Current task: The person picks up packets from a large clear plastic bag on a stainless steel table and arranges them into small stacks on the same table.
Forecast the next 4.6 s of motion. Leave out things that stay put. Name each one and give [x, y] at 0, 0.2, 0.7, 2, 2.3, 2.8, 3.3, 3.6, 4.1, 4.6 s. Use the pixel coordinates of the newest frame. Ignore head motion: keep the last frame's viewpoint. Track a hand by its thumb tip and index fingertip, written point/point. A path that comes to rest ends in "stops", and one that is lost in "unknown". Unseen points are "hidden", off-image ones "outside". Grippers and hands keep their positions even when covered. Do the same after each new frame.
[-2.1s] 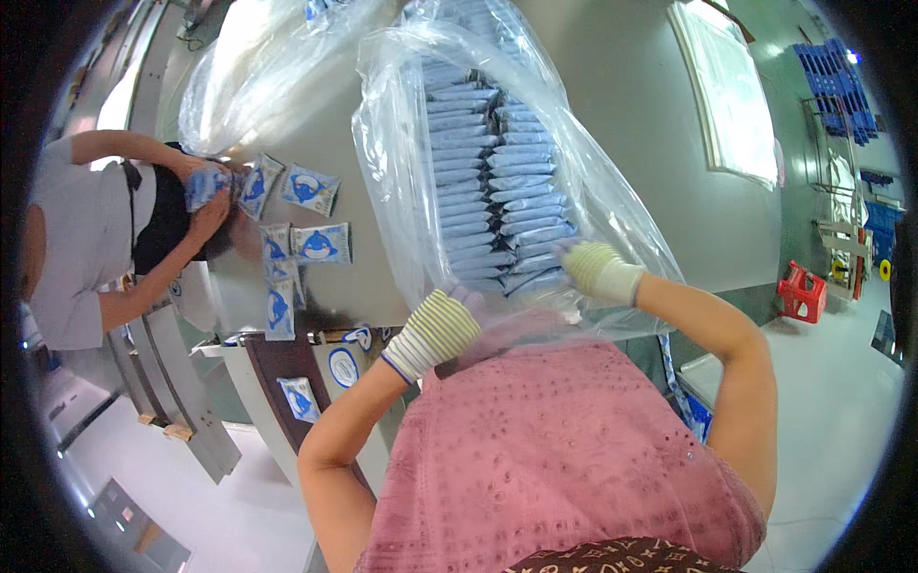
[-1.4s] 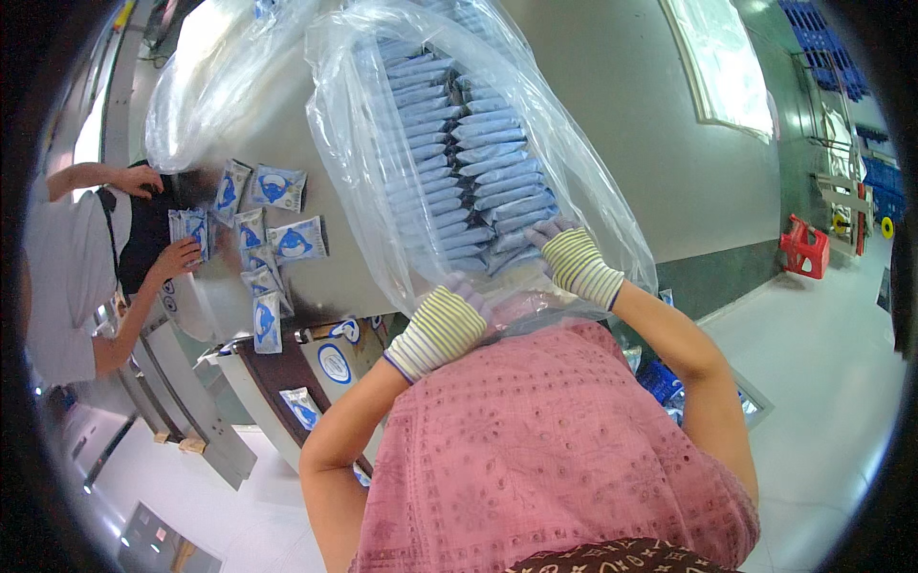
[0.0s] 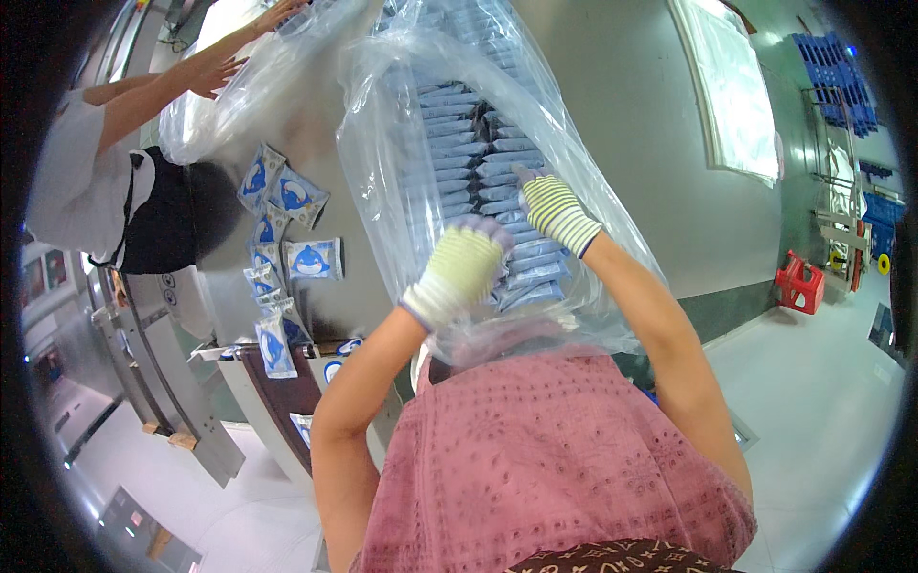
large clear plastic bag: [485, 179] [485, 179] [509, 155] [504, 134] [499, 126] [491, 117] [470, 59] [448, 41] [488, 52] [475, 73]
left hand: [493, 281]/[503, 266] [485, 170]/[496, 154] [554, 52]/[601, 20] outside outside outside outside outside outside outside
right hand: [527, 200]/[518, 174] [527, 186]/[521, 156] [530, 161]/[521, 146] [514, 96]/[508, 74] [512, 88]/[501, 64] [496, 65]/[490, 56] [440, 4]/outside [446, 8]/outside outside [495, 34]/outside

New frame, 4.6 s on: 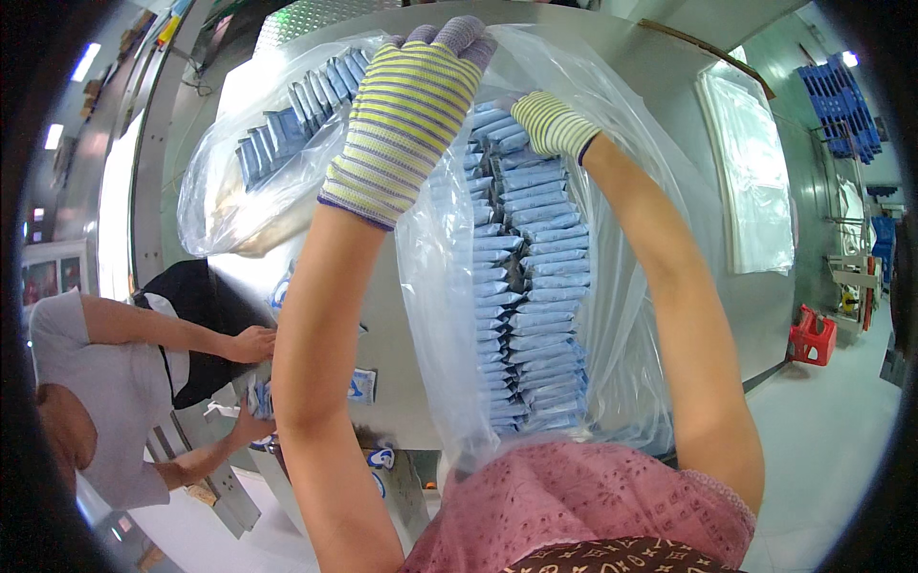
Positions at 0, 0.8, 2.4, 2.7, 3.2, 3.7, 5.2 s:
large clear plastic bag: [524, 251] [538, 247] [543, 255] stops
stack of blue dolphin packets: hidden hidden [320, 410] [317, 399] [359, 372] [354, 430] [543, 142]
left hand: [458, 73]/[493, 39] [487, 64]/[516, 33] [312, 450]/[293, 440] [320, 421]/[299, 398] [366, 408]/[351, 393] [329, 412]/[328, 395] [540, 156]/[516, 122]
right hand: [537, 153]/[508, 105] [495, 94]/[497, 87] [366, 452]/[363, 432] [347, 411]/[352, 394] [364, 386]/[359, 353] [339, 458]/[325, 426] [556, 188]/[581, 163]

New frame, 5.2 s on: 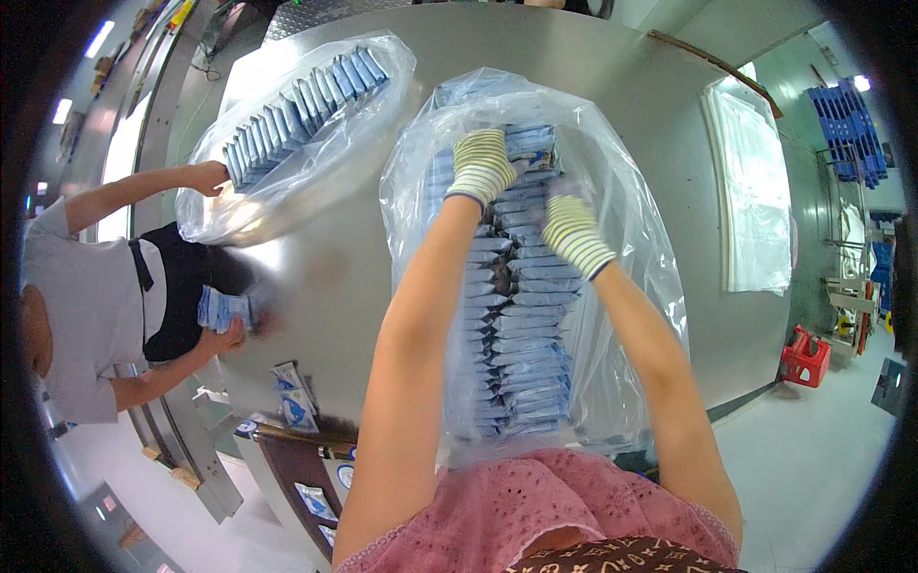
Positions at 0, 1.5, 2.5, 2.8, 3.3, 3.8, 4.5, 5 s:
stack of blue dolphin packets: [296, 398] [296, 398] [302, 399] [339, 387] [365, 405] [311, 351] [426, 280] [523, 171]
left hand: [522, 165]/[500, 130] [351, 507]/[347, 503] [297, 408]/[271, 392] [333, 391]/[309, 370] [385, 418]/[365, 398] [320, 344]/[303, 340] [439, 316]/[432, 272] [525, 227]/[496, 153]
right hand: [538, 197]/[565, 171] [420, 462]/[398, 456] [383, 440]/[372, 420] [346, 367]/[355, 356] [380, 363]/[383, 349] [371, 403]/[364, 385] [574, 228]/[562, 220] [576, 152]/[561, 140]

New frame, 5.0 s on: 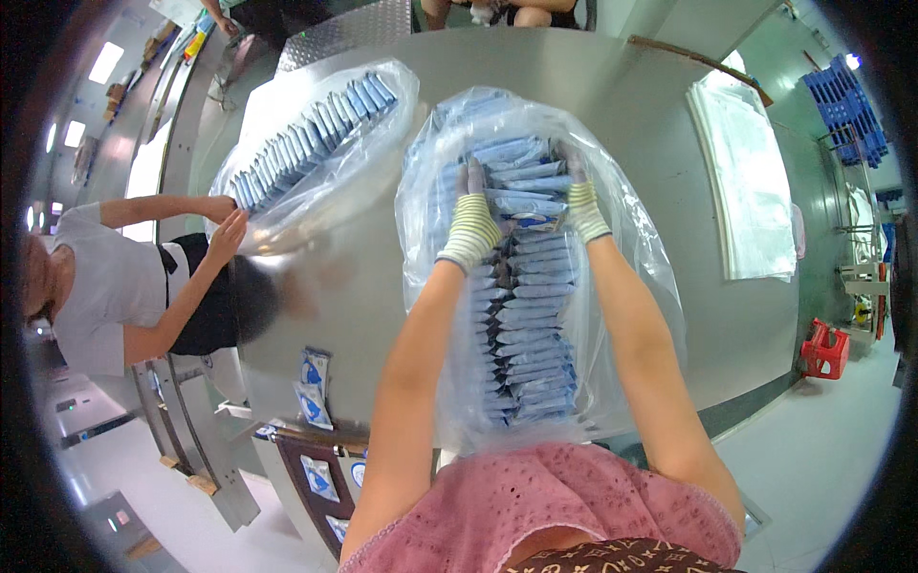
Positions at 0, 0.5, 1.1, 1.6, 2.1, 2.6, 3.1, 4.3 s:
stack of blue dolphin packets: [314, 394] [314, 394] [314, 394] [323, 402] [395, 380] [339, 341] [359, 354] [540, 239]
left hand: [528, 225]/[496, 159] [521, 249]/[483, 201] [340, 489]/[320, 483] [323, 408]/[309, 399] [384, 392]/[378, 376] [348, 362]/[325, 334] [373, 366]/[347, 334] [548, 267]/[495, 209]
right hand: [568, 154]/[556, 146] [545, 220]/[548, 212] [495, 272]/[494, 254] [452, 327]/[444, 315] [428, 365]/[420, 352] [400, 392]/[400, 367] [532, 277]/[535, 263] [589, 218]/[575, 211]

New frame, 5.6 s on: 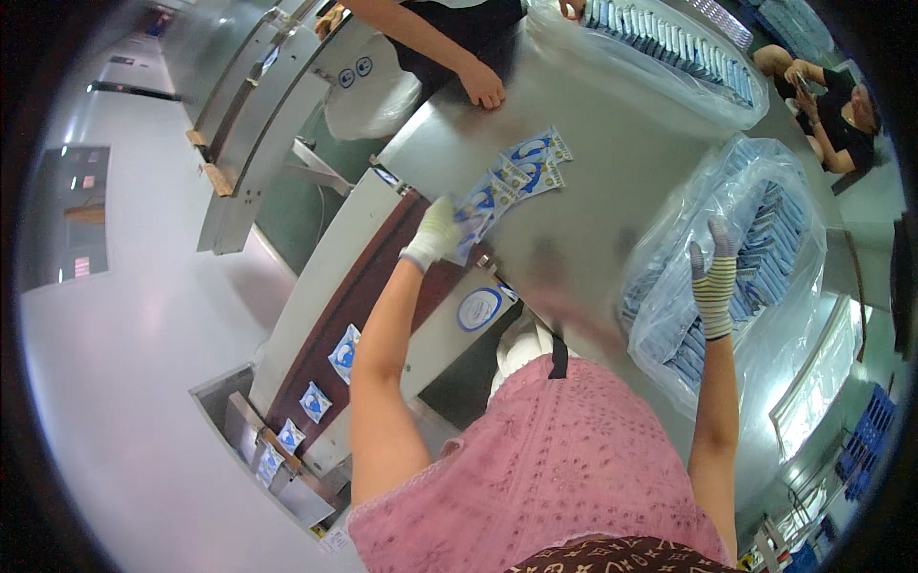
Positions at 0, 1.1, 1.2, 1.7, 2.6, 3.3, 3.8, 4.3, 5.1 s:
stack of blue dolphin packets: [485, 205] [581, 178] [599, 224] [724, 258] [743, 303] [738, 311] stops
stack of blue dolphin packets: hidden hidden hidden hidden [513, 202] [513, 202] [508, 195] [585, 274] [573, 215]
left hand: [473, 230]/[458, 205] [568, 216]/[563, 189] [582, 255]/[586, 233] [693, 293]/[711, 269] [708, 318]/[732, 274] [460, 272]/[446, 235] [503, 207]/[484, 188] [595, 293]/[602, 279] [563, 237]/[560, 216]
right hand: [695, 247]/[712, 223] [663, 264]/[669, 246] [644, 226]/[646, 214] [763, 305]/[755, 284] [709, 321]/[742, 283] [722, 303]/[755, 275] [682, 292]/[701, 260] [660, 284]/[676, 251] [564, 156]/[558, 143]

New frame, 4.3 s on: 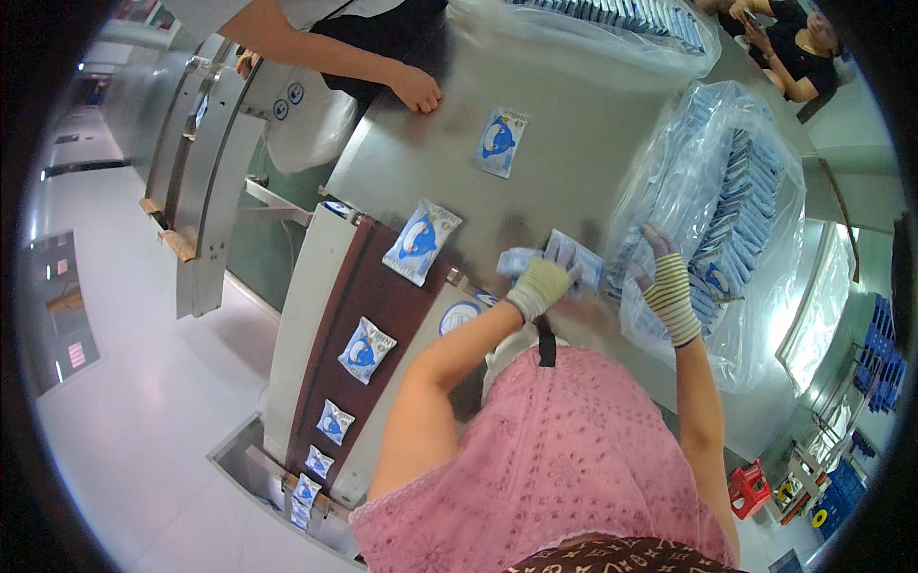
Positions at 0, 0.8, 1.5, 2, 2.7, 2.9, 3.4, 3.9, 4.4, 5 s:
stack of blue dolphin packets: [552, 265] [526, 204] [720, 328] [710, 335] [717, 329] [711, 331] [725, 341] [703, 325] [707, 338] [707, 338]
left hand: [568, 281]/[572, 265] [521, 231]/[514, 208] [666, 329]/[693, 300] [678, 338]/[710, 289] [666, 353]/[691, 325] [662, 354]/[680, 333] [686, 353]/[701, 283] [636, 382]/[644, 346] [599, 351]/[611, 322] [402, 239]/[385, 213]
right hand: [634, 265]/[645, 227] [505, 143]/[496, 130] [698, 324]/[710, 295] [744, 345]/[723, 322] [736, 320]/[727, 320] [737, 319]/[727, 316] [740, 340]/[737, 324] [675, 343]/[698, 298] [688, 352]/[725, 309] [605, 314]/[619, 269]

